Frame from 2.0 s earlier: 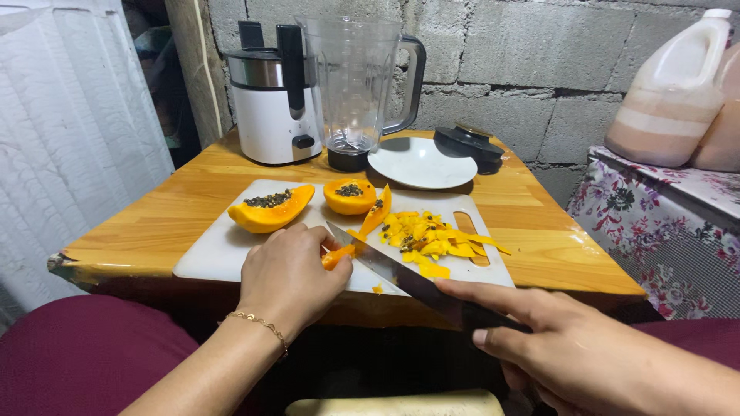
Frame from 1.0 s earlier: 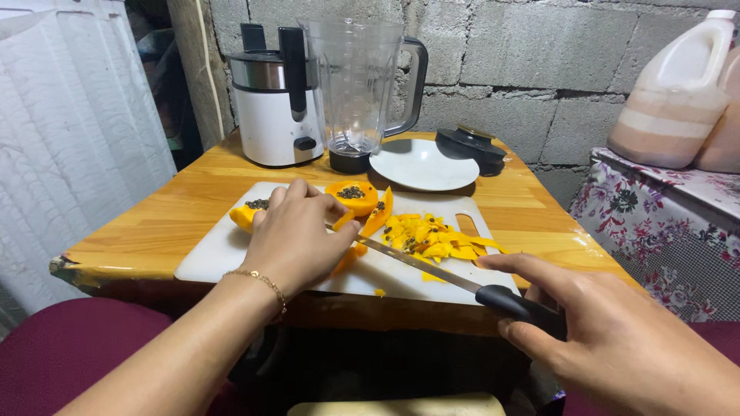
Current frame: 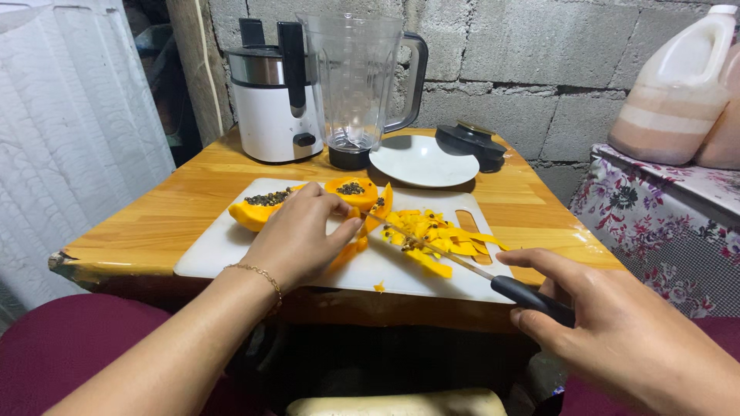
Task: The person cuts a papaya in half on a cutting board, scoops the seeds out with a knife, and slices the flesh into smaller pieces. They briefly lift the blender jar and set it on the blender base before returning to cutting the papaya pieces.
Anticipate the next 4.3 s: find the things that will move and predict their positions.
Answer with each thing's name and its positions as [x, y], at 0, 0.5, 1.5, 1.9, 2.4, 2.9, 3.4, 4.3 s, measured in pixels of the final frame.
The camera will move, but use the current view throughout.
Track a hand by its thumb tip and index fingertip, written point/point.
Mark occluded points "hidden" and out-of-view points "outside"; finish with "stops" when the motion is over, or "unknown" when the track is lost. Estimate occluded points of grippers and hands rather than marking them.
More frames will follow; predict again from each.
black-handled kitchen knife: [468, 266] [478, 265] [479, 273] [472, 275] [457, 285] [442, 296] [442, 291] [436, 287]
long peeled papaya slice: [343, 257] [343, 257] [343, 257] [343, 257] [331, 256] stops
small pointed papaya piece: [353, 214] hidden hidden hidden [335, 228] stops
left hand: [359, 223]/[344, 212] [358, 229]/[343, 220] [350, 235]/[335, 216] [348, 228]/[337, 209] [339, 268]/[325, 252] stops
right hand: [512, 318]/[510, 260] [519, 320]/[514, 264] [514, 327]/[510, 277] [506, 333]/[501, 278] [516, 346]/[483, 284] [502, 354]/[465, 287] [492, 335]/[454, 282] [488, 337]/[442, 282]

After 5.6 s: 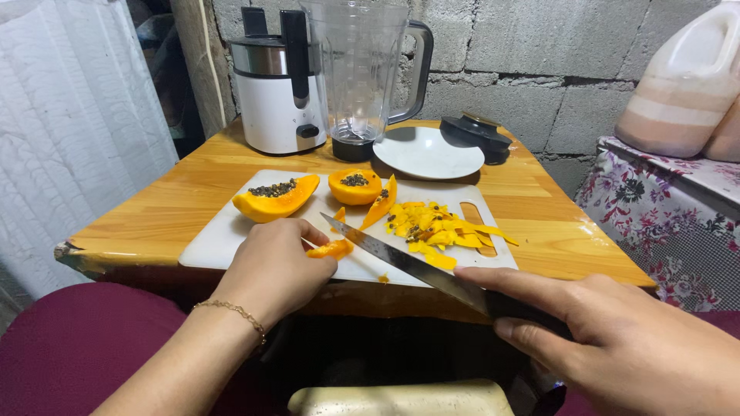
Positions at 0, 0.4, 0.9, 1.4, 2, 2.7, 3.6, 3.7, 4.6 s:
black-handled kitchen knife: [445, 283] [439, 287] [437, 289] [440, 283] [433, 293] [434, 292] [442, 286] [446, 279] [432, 278]
right hand: [491, 328]/[450, 269] [504, 343]/[462, 285] [492, 341]/[449, 285] [495, 335]/[455, 275] [483, 341]/[440, 279] [497, 343]/[454, 288] [491, 334]/[457, 281] [493, 329]/[458, 272] [476, 331]/[448, 268]

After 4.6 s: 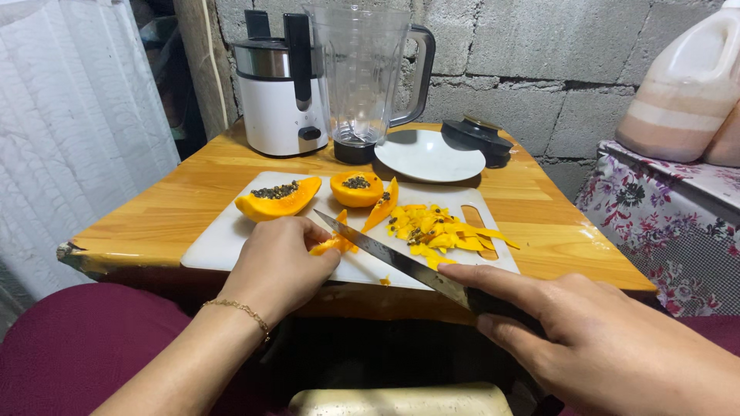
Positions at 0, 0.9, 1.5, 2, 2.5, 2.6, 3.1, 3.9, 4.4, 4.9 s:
black-handled kitchen knife: [432, 280] [430, 290] [426, 282] [428, 290] [425, 295] [426, 296] [434, 275] [428, 289] [424, 294] [430, 281]
right hand: [476, 333]/[448, 270] [475, 340]/[438, 284] [484, 339]/[450, 282] [474, 340]/[430, 273] [466, 338]/[422, 280] [485, 346]/[441, 289] [487, 332]/[452, 271] [486, 341]/[451, 286] [470, 334]/[427, 281] [478, 328]/[448, 276]

